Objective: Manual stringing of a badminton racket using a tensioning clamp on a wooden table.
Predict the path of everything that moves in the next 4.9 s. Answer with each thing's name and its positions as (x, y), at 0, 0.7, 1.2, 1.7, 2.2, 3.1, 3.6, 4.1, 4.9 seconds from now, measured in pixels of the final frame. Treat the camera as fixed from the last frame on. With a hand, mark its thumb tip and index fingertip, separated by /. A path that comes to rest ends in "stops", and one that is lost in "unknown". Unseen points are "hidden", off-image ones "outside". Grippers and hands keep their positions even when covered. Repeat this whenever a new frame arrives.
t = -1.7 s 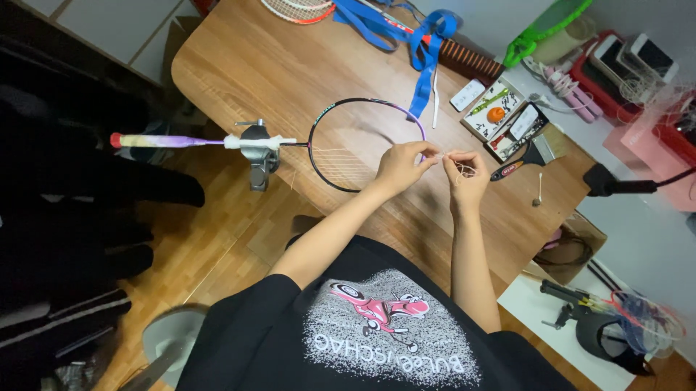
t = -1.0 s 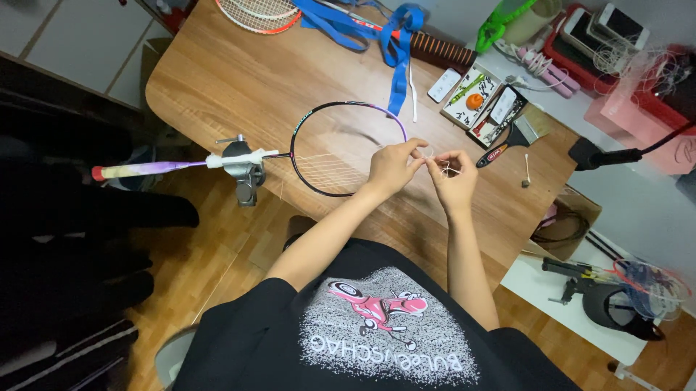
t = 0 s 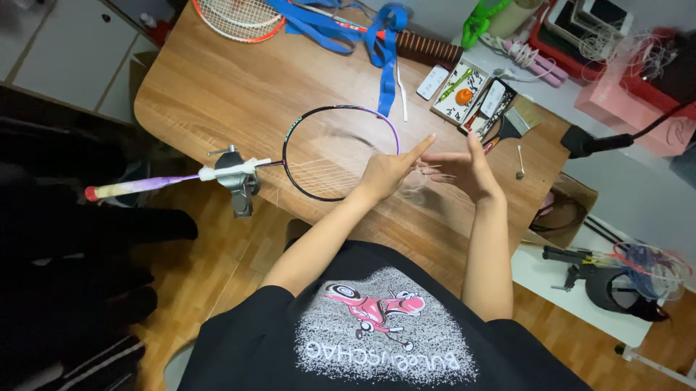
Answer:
thin white racket string: (418, 176) (420, 179) (421, 167) (405, 156) (403, 157) (423, 152) (313, 174) (263, 231) (295, 215)
left hand: (415, 165)/(430, 135) (416, 172)/(432, 140) (414, 165)/(422, 132) (399, 158)/(398, 153) (392, 161)/(391, 156) (387, 159)/(384, 149) (301, 179)/(294, 175) (243, 282)/(241, 272) (283, 207)/(290, 198)
right hand: (472, 132)/(427, 155) (441, 159)/(437, 163) (450, 159)/(444, 169) (441, 133)/(424, 138) (402, 145)/(401, 147) (498, 114)/(495, 117) (388, 175)/(405, 154) (278, 193)/(284, 180) (306, 236)/(302, 232)

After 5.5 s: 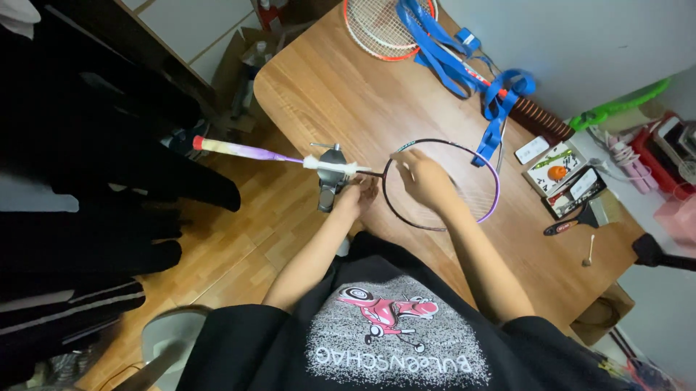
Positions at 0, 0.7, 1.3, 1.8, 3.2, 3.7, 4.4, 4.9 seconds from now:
thin white racket string: (378, 182) (384, 163) stops
left hand: (368, 183)/(363, 173) (380, 158)/(382, 156) (377, 168)/(377, 170) (382, 172)/(382, 174) (381, 176)/(380, 176) (382, 173)/(382, 178) (385, 156)/(382, 162) (377, 156)/(379, 160)
right hand: (398, 168)/(393, 155) (383, 152)/(383, 149) (381, 154)/(380, 150) (386, 157)/(384, 157) (387, 157)/(384, 156) (390, 154)/(384, 158) (387, 154)/(386, 151) (396, 170)/(387, 162)

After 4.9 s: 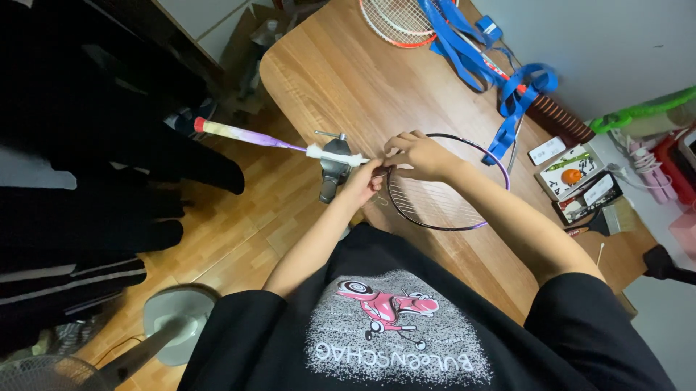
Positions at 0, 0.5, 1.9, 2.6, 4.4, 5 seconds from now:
thin white racket string: (387, 171) (388, 170) (492, 192) (492, 193) (558, 252) (588, 243)
left hand: (379, 160)/(381, 164) (380, 159)/(387, 162) (493, 180)/(493, 179) (492, 187)/(492, 183) (516, 223)/(527, 224) (504, 215)/(509, 221)
right hand: (397, 179)/(388, 170) (402, 174)/(386, 165) (500, 192)/(500, 185) (502, 195)/(501, 185) (678, 278)/(672, 287) (673, 251)/(653, 262)

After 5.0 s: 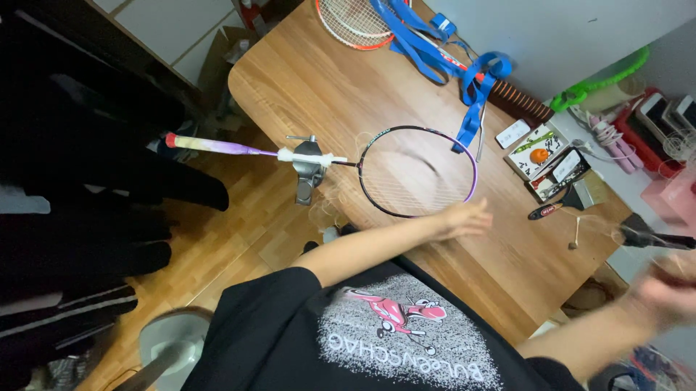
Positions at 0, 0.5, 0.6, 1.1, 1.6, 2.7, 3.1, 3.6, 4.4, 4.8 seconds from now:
thin white racket string: (565, 220) (490, 231) (485, 231) (489, 243) (489, 260) (488, 227) (480, 244) (503, 232) (454, 228) (453, 220)
left hand: (483, 203)/(490, 209) (491, 266)/(496, 274) (479, 312)/(485, 313) (389, 251)/(385, 258) (457, 244)/(449, 247) (474, 208)/(474, 215) (428, 282)/(429, 277) (481, 203)/(495, 214) (402, 260)/(396, 272) (343, 210)/(342, 223)
right hand: (643, 218)/(627, 231) (510, 215)/(501, 218) (491, 206)/(483, 213) (532, 221)/(528, 225) (550, 220)/(545, 221) (505, 213)/(502, 217) (550, 191)/(548, 193) (463, 285)/(459, 285) (512, 191)/(503, 195) (516, 213)/(513, 219)

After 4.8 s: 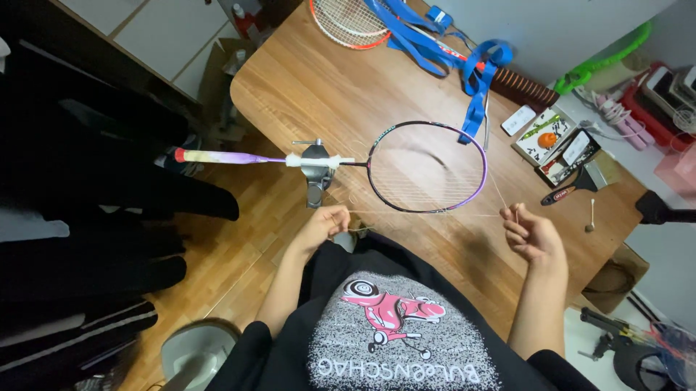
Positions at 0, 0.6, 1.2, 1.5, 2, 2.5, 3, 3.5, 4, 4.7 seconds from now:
thin white racket string: (457, 215) (519, 196) (502, 208) (496, 210) (496, 209) (448, 204) (361, 166) (365, 165) (367, 170) (363, 164)
left hand: (346, 214)/(345, 227) (350, 193)/(343, 172) (327, 233)/(332, 238) (280, 255)/(289, 255) (345, 225)/(348, 221) (361, 167)/(359, 165) (357, 166)/(356, 167) (359, 166)/(358, 165) (356, 166)/(356, 163) (354, 163)/(357, 161)
right hand: (521, 203)/(517, 209) (579, 191)/(582, 195) (561, 196)/(552, 202) (568, 195)/(563, 204) (544, 196)/(543, 197) (410, 194)/(412, 192) (363, 167)/(366, 164) (366, 166)/(368, 168) (374, 172)/(371, 180) (366, 166)/(368, 163)

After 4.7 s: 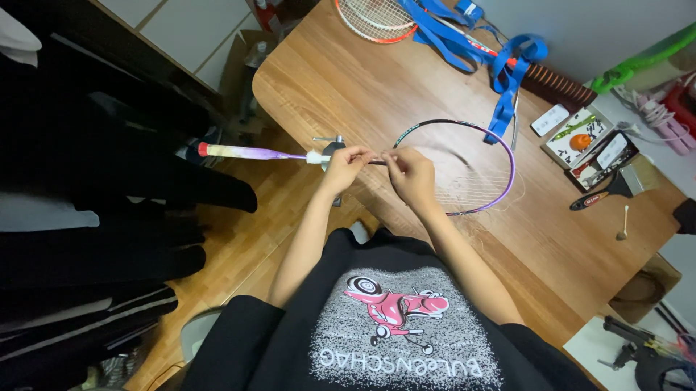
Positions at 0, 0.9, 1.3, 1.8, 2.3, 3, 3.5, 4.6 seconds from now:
thin white racket string: (381, 156) (385, 154) (386, 151) (384, 157) (385, 152) (389, 152) (394, 151) (387, 157)
left hand: (372, 155)/(375, 153) (378, 154)/(383, 153) (379, 154)/(383, 153) (380, 159)/(382, 158) (377, 151)/(380, 148) (383, 152)/(388, 153) (389, 157)/(389, 155) (385, 161)/(383, 158)
right hand: (384, 157)/(386, 155) (392, 153)/(394, 149) (389, 153)/(388, 148) (388, 159)/(390, 155) (393, 148)/(393, 149) (395, 151)/(393, 151) (407, 147)/(405, 140) (389, 159)/(391, 156)

